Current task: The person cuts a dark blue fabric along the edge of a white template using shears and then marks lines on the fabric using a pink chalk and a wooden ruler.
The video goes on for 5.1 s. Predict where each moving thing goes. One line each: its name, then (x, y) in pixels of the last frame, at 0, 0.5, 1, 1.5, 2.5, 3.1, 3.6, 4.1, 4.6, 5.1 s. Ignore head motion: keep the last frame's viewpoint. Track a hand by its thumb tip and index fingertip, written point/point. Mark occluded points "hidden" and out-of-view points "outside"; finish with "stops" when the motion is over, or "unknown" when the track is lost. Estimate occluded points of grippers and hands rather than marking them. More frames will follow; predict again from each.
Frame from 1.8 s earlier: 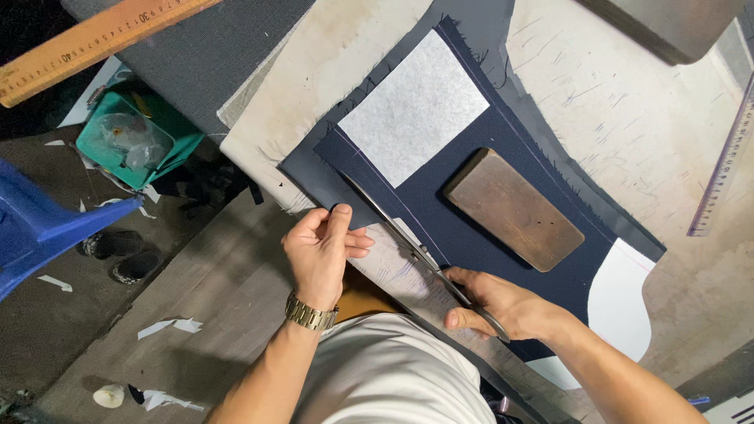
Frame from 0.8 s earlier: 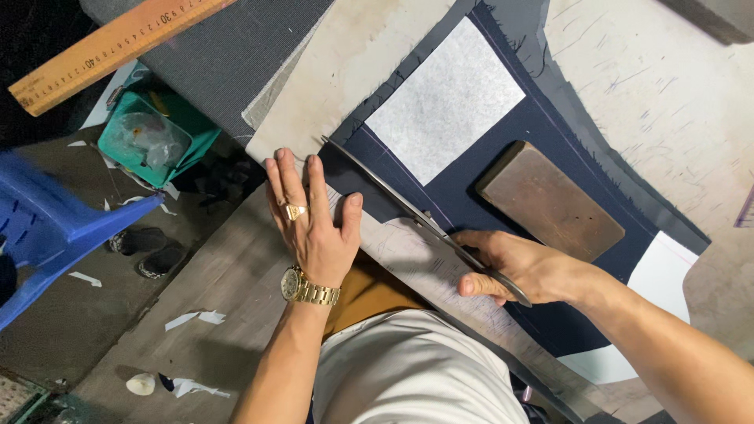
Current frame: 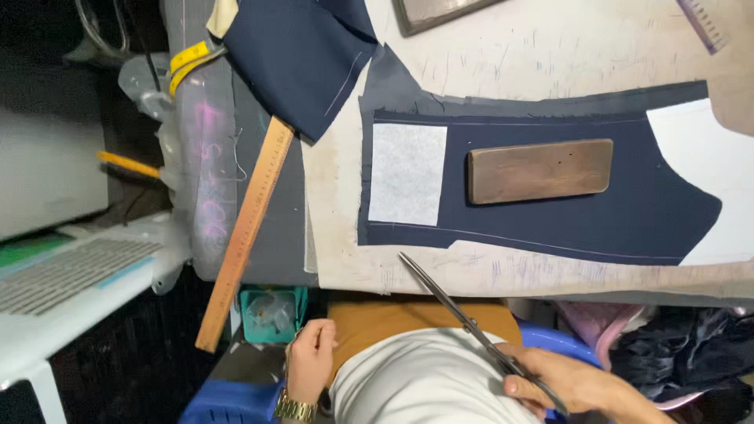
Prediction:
large metal tailor's shears: (474, 327) (385, 303) (369, 302) (368, 295) (377, 248) (380, 223) (382, 208) (380, 189) (378, 163) (371, 187)
narrow gray fabric strip: (365, 177) (366, 173) (365, 178) (366, 175) (371, 176) (370, 177) (368, 177) (367, 171) (367, 159) (361, 173)
left hand: (328, 327)/(333, 326) (362, 235)/(365, 244) (365, 239)/(366, 246) (367, 237)/(365, 247) (363, 234)/(365, 242) (361, 234)/(363, 242) (360, 233)/(364, 242) (359, 234)/(363, 244) (354, 232)/(362, 243) (352, 235)/(357, 247)
right hand: (504, 388)/(494, 384) (381, 365)/(370, 334) (358, 356)/(348, 336) (352, 353)/(352, 336) (366, 297)/(359, 293) (370, 269)/(359, 274) (371, 249)/(361, 258) (371, 227)/(362, 244) (373, 198)/(358, 221) (377, 216)/(356, 238)

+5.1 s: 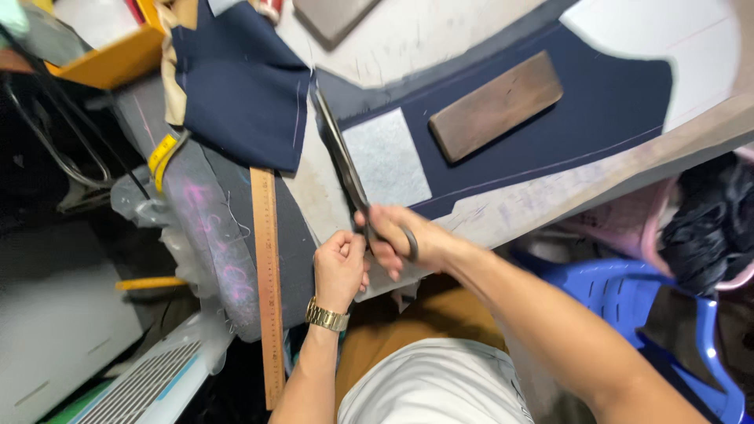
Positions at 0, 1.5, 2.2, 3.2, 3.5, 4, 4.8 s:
large metal tailor's shears: (352, 183) (687, 232) outside outside outside outside outside
brown weight block with small holes: (496, 106) (509, 107) (402, 216) stops
left hand: (359, 239)/(368, 247) (528, 140)/(520, 89) (498, 181)/(494, 172) (552, 150)/(534, 149) stops
right hand: (368, 204)/(361, 235) (691, 289)/(686, 281) outside outside outside outside outside

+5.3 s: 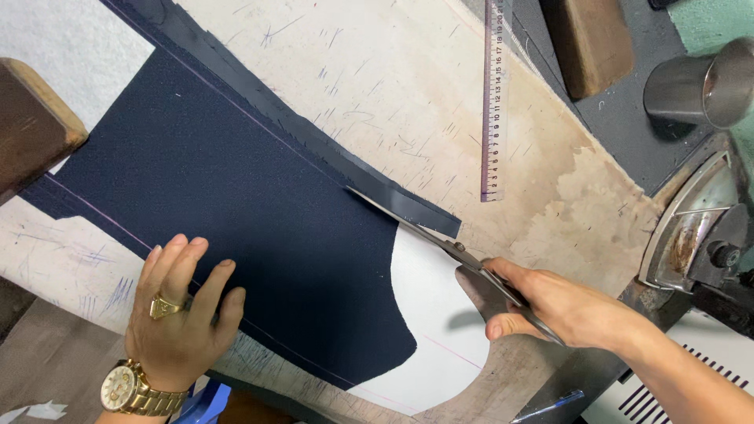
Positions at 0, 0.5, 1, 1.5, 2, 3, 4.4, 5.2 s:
large metal tailor's shears: (458, 253) (454, 257) (440, 251) (421, 238) (410, 234) (378, 206) (329, 170) (304, 155)
left hand: (236, 281)/(231, 264) (237, 286)/(230, 265) (237, 288)/(231, 265) (238, 288)/(231, 262) (241, 287)/(231, 264) (238, 286)/(231, 261) (234, 281)/(229, 255) outside
right hand: (482, 329)/(479, 280) (478, 332)/(475, 301) (458, 327)/(464, 291) (436, 319)/(441, 268) (435, 314)/(435, 282) (394, 286)/(409, 255) (336, 250)/(364, 231) (298, 237)/(344, 215)

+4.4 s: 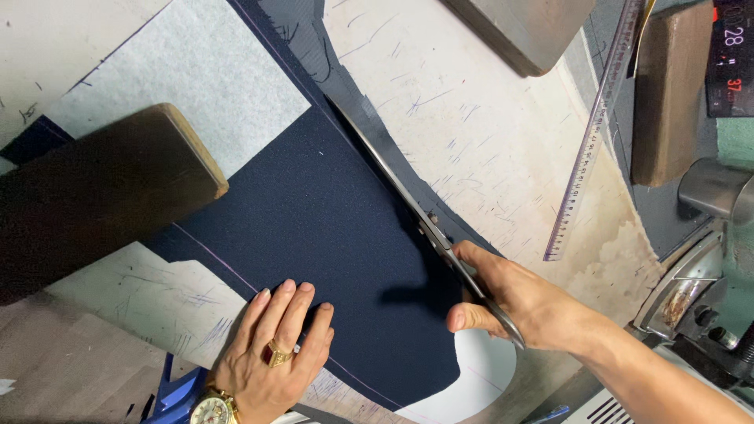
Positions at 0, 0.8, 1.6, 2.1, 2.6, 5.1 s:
large metal tailor's shears: (430, 228) (410, 209) (381, 180) (369, 167) (366, 148) (581, 327)
left hand: (333, 329)/(331, 304) (143, 23)/(208, 3) (158, 4)/outside outside outside unknown
right hand: (452, 319)/(453, 288) (423, 307)/(444, 276) (386, 283)/(421, 254) (367, 269)/(394, 234) (361, 243)/(386, 213) outside

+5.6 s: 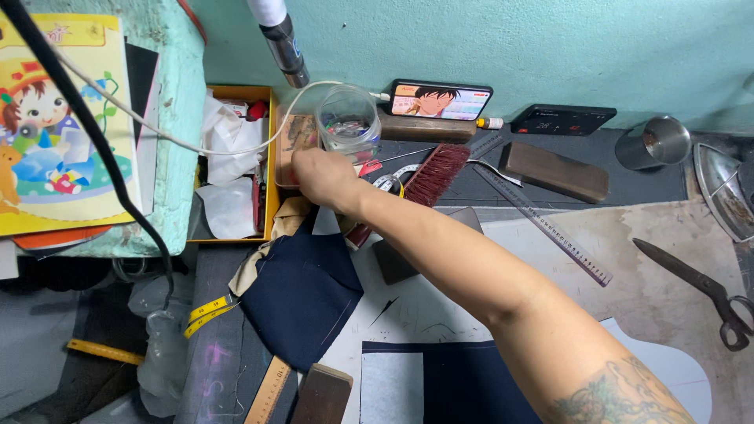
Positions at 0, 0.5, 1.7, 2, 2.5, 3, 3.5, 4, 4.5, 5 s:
wooden ruler: (267, 392) (267, 392) outside (528, 408) (501, 371) outside outside (496, 367) (505, 368) (510, 367)
pink tailor's chalk: hidden (477, 277) (671, 408) (659, 380) (650, 312) (653, 312) (636, 314) stops
brown weight block with small holes: hidden (430, 309) (484, 259) stops
right hand: (301, 177)/(305, 173) (489, 289)/(486, 253) (683, 415)/(664, 399) (669, 383)/(660, 377) (654, 315)/(668, 327) (658, 317)/(663, 323) (645, 320)/(637, 316) (649, 317)/(654, 322) (645, 316)/(646, 319) (648, 311)/(626, 317)

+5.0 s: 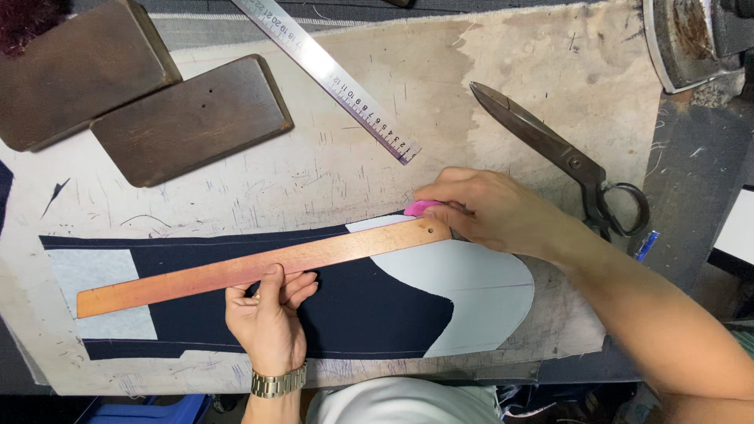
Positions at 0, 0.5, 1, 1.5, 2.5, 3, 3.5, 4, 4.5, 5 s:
wooden ruler: (266, 266) (264, 267) (260, 268) (236, 281) (235, 285) (233, 286) (254, 274) (260, 266) stops
left hand: (275, 266)/(263, 270) (273, 266)/(263, 272) (272, 268)/(260, 273) (249, 280)/(236, 283) (251, 283)/(237, 285) (250, 284)/(236, 285) (260, 276)/(251, 276) (271, 268)/(259, 271) stops
right hand: (429, 210)/(410, 214) (428, 225)/(423, 232) (432, 226)/(426, 229) (438, 212)/(458, 225) (432, 216)/(435, 227) (434, 213)/(435, 224) (419, 210)/(410, 214) (415, 205)/(404, 208) (415, 204)/(407, 206) (419, 206)/(413, 209)

